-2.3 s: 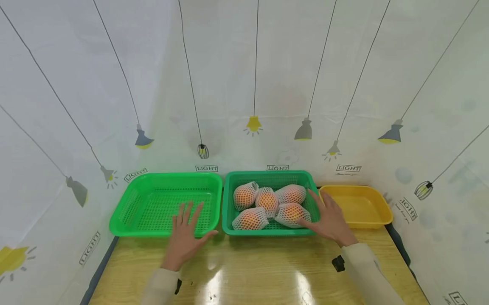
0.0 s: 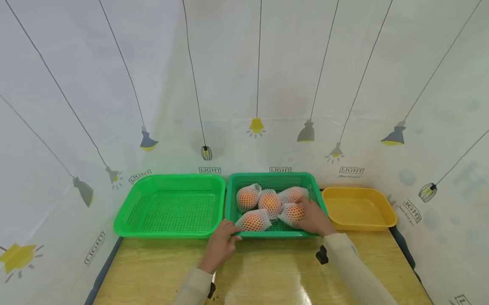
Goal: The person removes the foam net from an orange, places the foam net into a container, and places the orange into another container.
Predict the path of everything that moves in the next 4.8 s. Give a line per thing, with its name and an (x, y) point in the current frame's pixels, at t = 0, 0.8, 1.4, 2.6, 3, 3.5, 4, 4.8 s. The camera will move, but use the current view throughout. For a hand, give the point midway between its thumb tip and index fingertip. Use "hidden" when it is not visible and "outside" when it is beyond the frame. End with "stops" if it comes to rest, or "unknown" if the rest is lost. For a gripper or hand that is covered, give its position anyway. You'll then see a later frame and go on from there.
orange: (295, 213) (299, 207) (283, 226) (261, 264) (261, 270) (262, 271) stops
white foam net: (293, 213) (296, 207) (281, 226) (261, 265) (261, 270) stops
left hand: (244, 230) (244, 230) (245, 229) (255, 253) (259, 257) stops
right hand: (292, 210) (294, 203) (282, 219) (263, 256) (263, 257) (262, 256) (262, 261) (261, 255)

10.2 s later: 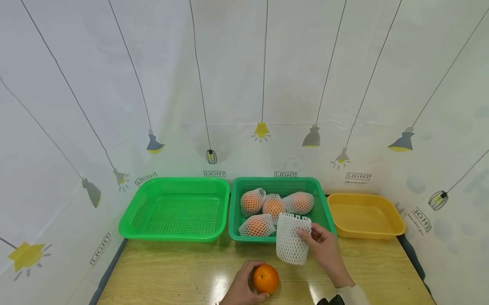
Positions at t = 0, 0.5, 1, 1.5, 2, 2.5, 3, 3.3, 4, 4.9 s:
orange: (266, 279) (265, 278) (266, 278) (266, 279) (266, 278) (266, 278) (267, 279) (267, 279) (263, 275) (235, 250)
white foam net: (293, 239) (316, 219) (335, 209) (346, 203) (348, 207) (342, 212) (344, 214) stops
left hand: (268, 271) (268, 271) (268, 271) (268, 271) (268, 270) (268, 271) (268, 270) (268, 271) (264, 268) (236, 242)
right hand: (296, 224) (319, 205) (335, 195) (345, 192) (347, 196) (342, 208) (348, 206) (348, 204) (340, 202) (300, 210)

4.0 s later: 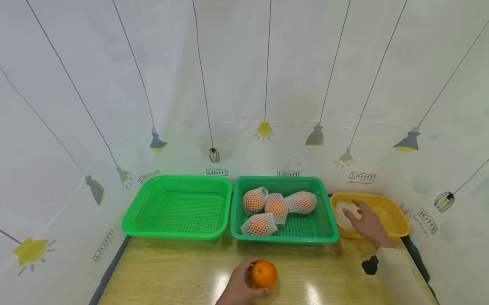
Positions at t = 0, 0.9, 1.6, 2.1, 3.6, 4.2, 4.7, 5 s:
orange: (264, 274) (237, 248) (212, 215) (206, 197) (214, 191) (217, 196) stops
left hand: (266, 267) (238, 241) (216, 210) (210, 193) (217, 189) (220, 193) (218, 191) (217, 189)
right hand: (343, 202) (302, 209) (265, 223) (236, 228) (217, 230) stops

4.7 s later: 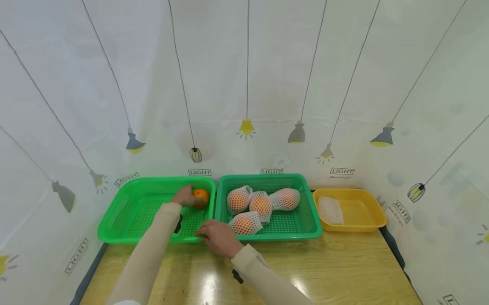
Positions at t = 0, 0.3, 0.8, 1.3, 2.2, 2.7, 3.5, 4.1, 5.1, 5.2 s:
left hand: (202, 192) (201, 190) (201, 184) (203, 177) (226, 201) (236, 229) stops
right hand: (201, 233) (201, 233) (201, 233) (207, 224) (247, 209) (265, 195) (277, 196) (278, 197) (281, 194) (281, 193)

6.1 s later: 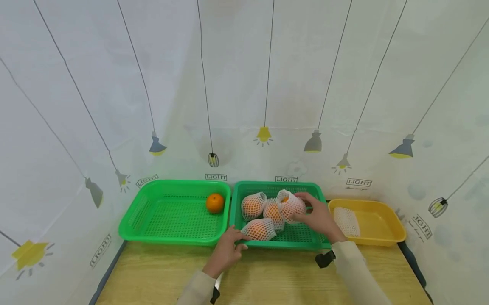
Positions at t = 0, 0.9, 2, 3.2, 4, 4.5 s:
orange: (293, 208) (276, 242) (269, 277) (269, 282) stops
white foam net: (291, 207) (276, 242) (270, 277) stops
left hand: (249, 237) (253, 234) (266, 264) (266, 268) (267, 266) (270, 271)
right hand: (290, 203) (279, 234) (272, 266) stops

